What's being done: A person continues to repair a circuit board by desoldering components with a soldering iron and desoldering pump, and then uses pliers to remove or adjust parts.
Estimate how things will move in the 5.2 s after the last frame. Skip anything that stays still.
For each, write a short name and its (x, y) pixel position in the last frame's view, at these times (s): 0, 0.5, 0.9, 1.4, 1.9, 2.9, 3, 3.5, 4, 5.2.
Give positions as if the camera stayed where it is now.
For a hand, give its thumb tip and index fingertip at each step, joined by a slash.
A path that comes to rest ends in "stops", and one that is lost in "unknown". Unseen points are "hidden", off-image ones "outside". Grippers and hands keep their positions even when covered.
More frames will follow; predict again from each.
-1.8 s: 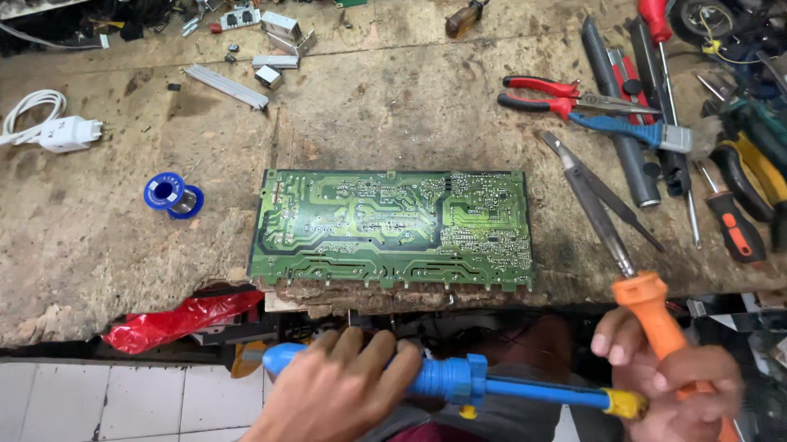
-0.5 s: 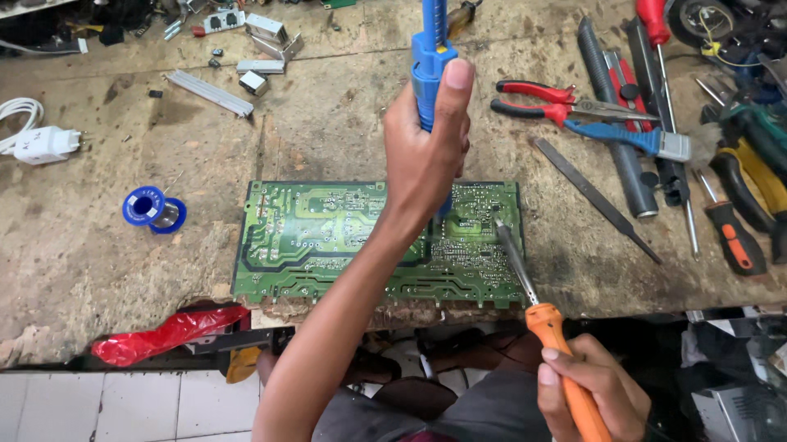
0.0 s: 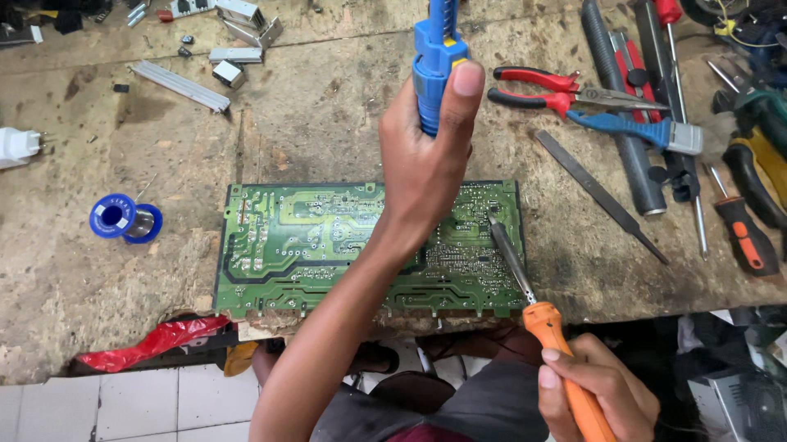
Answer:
blue desoldering pump: (435, 80) (434, 81) (436, 80) (437, 71) (440, 69) (454, 49) (453, 40) (449, 41) (444, 53) (429, 405)
orange-handled soldering iron: (541, 318) (549, 308) (532, 311) (517, 306) (538, 312) (531, 310) (532, 311) (536, 310) (536, 315) (760, 311)
left hand: (469, 77)/(468, 108) (466, 74)/(462, 113) (470, 76)/(465, 112) (469, 75)/(463, 105) (471, 70)/(466, 104) (486, 34)/(486, 80) (488, 28)/(484, 70) (471, 25)/(480, 73) (465, 39)/(474, 87) (398, 386)/(397, 382)
right hand: (544, 365)/(542, 353) (561, 356)/(557, 344) (534, 358)/(531, 340) (514, 353)/(509, 346) (537, 361)/(535, 344) (530, 357)/(526, 344) (531, 356)/(528, 345) (535, 356)/(529, 343) (533, 359)/(531, 352) outside/(757, 377)

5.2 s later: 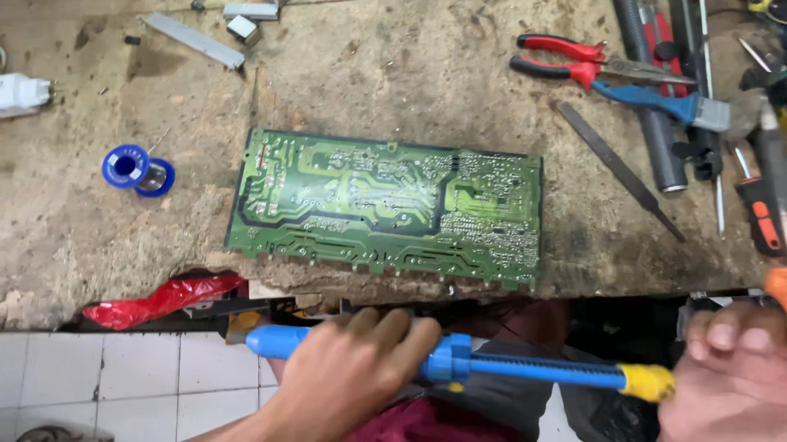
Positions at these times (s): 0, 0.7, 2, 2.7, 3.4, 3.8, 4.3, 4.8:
blue desoldering pump: (443, 359) outside (359, 59) (403, 15) (416, 19) (422, 16) (422, 18) (421, 29)
orange-handled soldering iron: (780, 282) (643, 371) (639, 217) (578, 275) (612, 261) (588, 244) (614, 251) (626, 257)
left hand: (411, 340)/(412, 336) (472, 401)/(457, 432) (402, 29)/(413, 82) outside/(434, 26) outside/(440, 34) outside/(450, 24) outside/(448, 20) (439, 1)/(446, 38)
right hand: outside/(770, 347) (674, 423)/(636, 379) (560, 265)/(595, 267) (601, 309)/(585, 303) (640, 288)/(610, 290) (617, 281)/(625, 270) (650, 264)/(624, 296) (661, 269)/(635, 317)

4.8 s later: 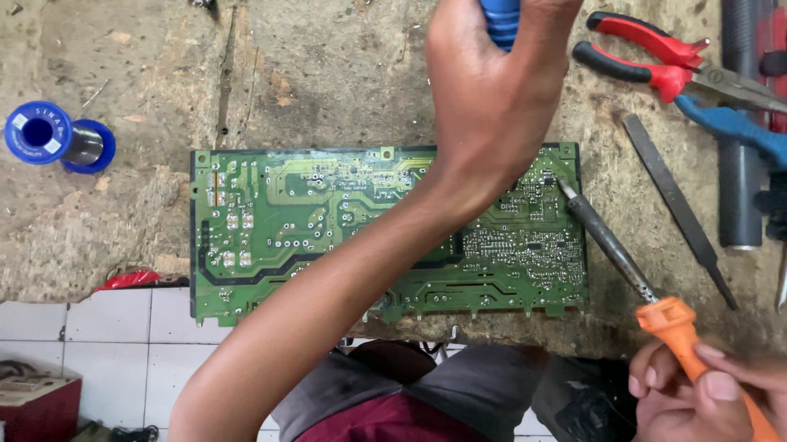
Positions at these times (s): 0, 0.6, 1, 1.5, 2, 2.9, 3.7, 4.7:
blue desoldering pump: (502, 15) (502, 17) (513, 15) outside outside outside outside outside
orange-handled soldering iron: (665, 318) (667, 314) (659, 314) (649, 318) (641, 321) (635, 317) (635, 320) outside
right hand: (707, 344)/(662, 390) (710, 362)/(679, 366) (708, 360)/(682, 347) (679, 383)/(672, 348) (661, 378)/(660, 355) (657, 371)/(654, 355) (656, 373)/(654, 355) outside

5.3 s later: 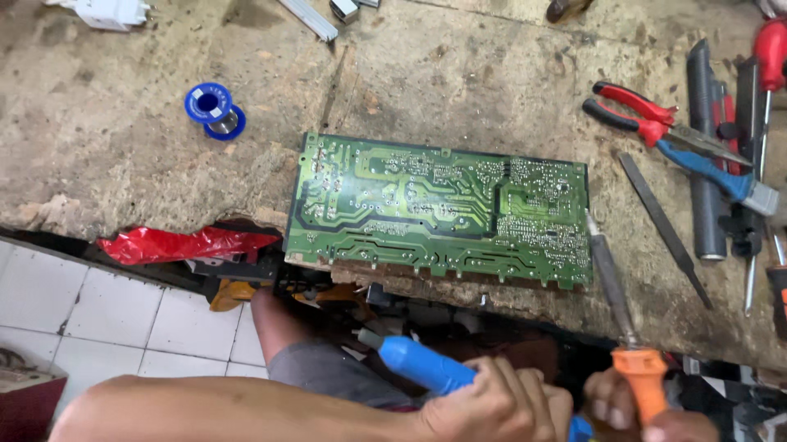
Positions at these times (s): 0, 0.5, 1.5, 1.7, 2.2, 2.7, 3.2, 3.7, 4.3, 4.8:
blue desoldering pump: (559, 424) (654, 274) outside (577, 11) (588, 27) (617, 32) (676, 34) (645, 46) (636, 43) (631, 50)
orange-handled soldering iron: (638, 365) (661, 324) (703, 249) (707, 251) stops
green circuit board: (440, 211) (440, 211) (440, 211) (446, 202) (450, 197) (450, 188) (462, 188) stops
left hand: (538, 365)/(527, 394) (626, 261)/(612, 247) outside/(583, 50) outside/(578, 53) (614, 8)/(586, 57) (644, 15)/(605, 66) (697, 12)/(649, 81) (651, 23)/(630, 71) (644, 24)/(626, 67) (640, 29)/(622, 73)
right hand: (668, 427)/(635, 420) outside (778, 274)/(739, 270) (782, 275)/(746, 272) (780, 277)/(750, 279) (774, 274)/(749, 277) (773, 278)/(748, 281) (775, 277)/(746, 282) (776, 276)/(754, 282) (773, 278)/(747, 282)

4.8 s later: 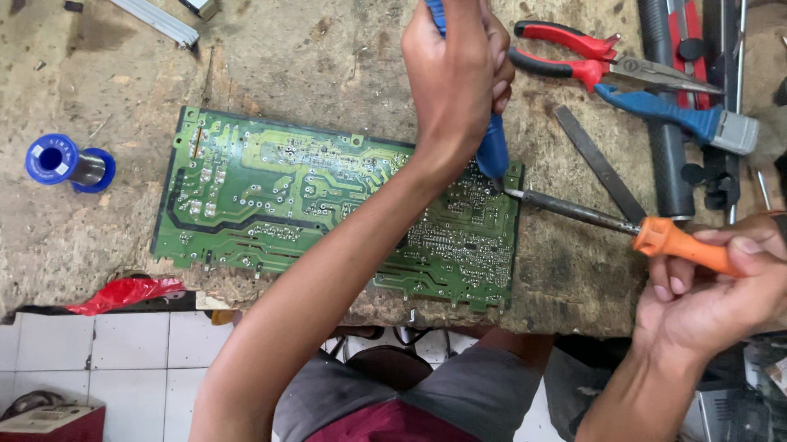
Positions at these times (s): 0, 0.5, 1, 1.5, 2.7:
blue desoldering pump: (443, 15) (452, 20) hidden (182, 62) (164, 92)
orange-handled soldering iron: (653, 237) (668, 244) (739, 240) outside outside
green circuit board: (341, 209) (344, 214) (334, 241) (334, 241) (324, 239)
right hand: (739, 251)/(710, 257) (762, 261)/(727, 266) outside outside (676, 214)/(672, 185)

